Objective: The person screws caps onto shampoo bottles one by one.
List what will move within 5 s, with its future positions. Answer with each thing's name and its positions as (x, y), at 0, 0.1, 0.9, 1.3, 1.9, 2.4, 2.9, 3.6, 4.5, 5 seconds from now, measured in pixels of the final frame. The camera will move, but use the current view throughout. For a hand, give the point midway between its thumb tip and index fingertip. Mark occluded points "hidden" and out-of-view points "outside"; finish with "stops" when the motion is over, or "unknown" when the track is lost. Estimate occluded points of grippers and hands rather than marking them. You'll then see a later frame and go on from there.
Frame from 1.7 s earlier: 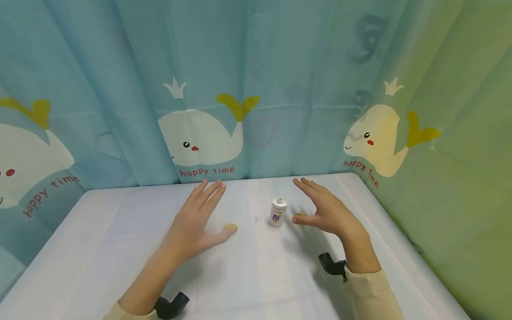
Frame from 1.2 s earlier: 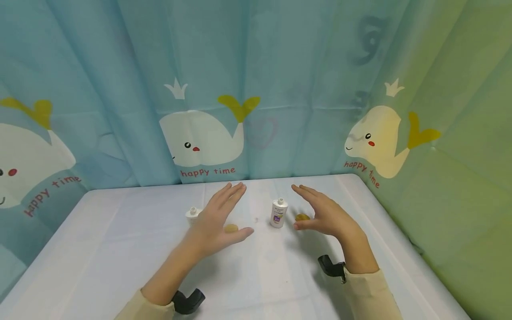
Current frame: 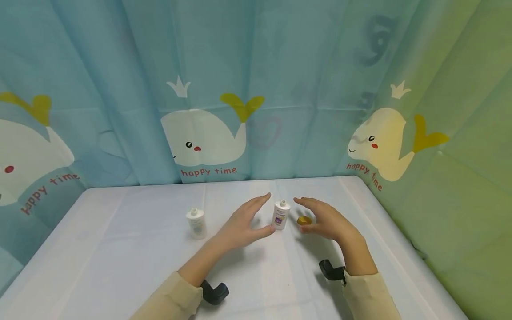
small white shampoo bottle: (280, 216) (280, 216) (280, 216) (281, 214) (281, 216) (280, 218) (269, 220) (268, 223) stops
gold bottle cap: (304, 220) (304, 220) (304, 220) (304, 220) (304, 222) (302, 222) (290, 206) (277, 207) (275, 209) (272, 210)
left hand: (272, 211) (274, 211) (279, 207) (281, 208) (283, 214) (283, 216) (274, 218) (272, 221) stops

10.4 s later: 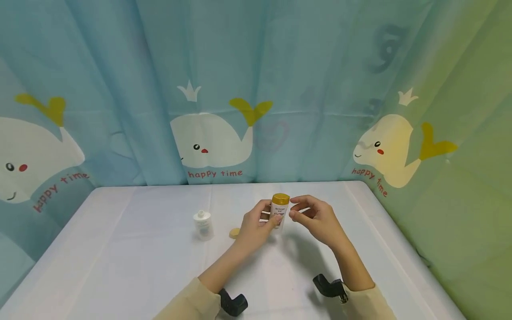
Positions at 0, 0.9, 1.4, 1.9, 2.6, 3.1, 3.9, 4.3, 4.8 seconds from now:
small white shampoo bottle: (278, 212) (287, 218) stops
gold bottle cap: (281, 198) (289, 205) stops
left hand: (281, 212) (288, 214) (282, 210) (250, 195) (200, 200) (195, 212) (202, 225) (204, 225) (210, 228)
right hand: (290, 208) (293, 212) (296, 207) (289, 198) (242, 216) (230, 228) (230, 235) (231, 237) (231, 225)

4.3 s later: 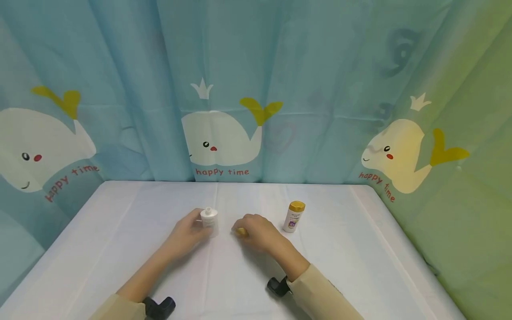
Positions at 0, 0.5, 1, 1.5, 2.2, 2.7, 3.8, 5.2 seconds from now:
small white shampoo bottle: (210, 222) (217, 227) (230, 229) stops
gold bottle cap: (241, 231) (240, 223) (239, 213) stops
left hand: (210, 223) (217, 225) (230, 229) (233, 228) stops
right hand: (237, 235) (238, 223) (237, 213) (238, 216) stops

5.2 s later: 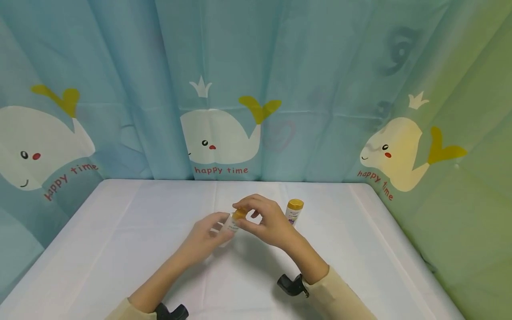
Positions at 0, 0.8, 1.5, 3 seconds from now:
small white shampoo bottle: (230, 228) (227, 245) (227, 234) (214, 216)
gold bottle cap: (239, 214) (238, 228) (238, 218) (214, 203)
left hand: (234, 226) (233, 239) (233, 230) (214, 212)
right hand: (235, 216) (233, 231) (232, 222) (222, 216)

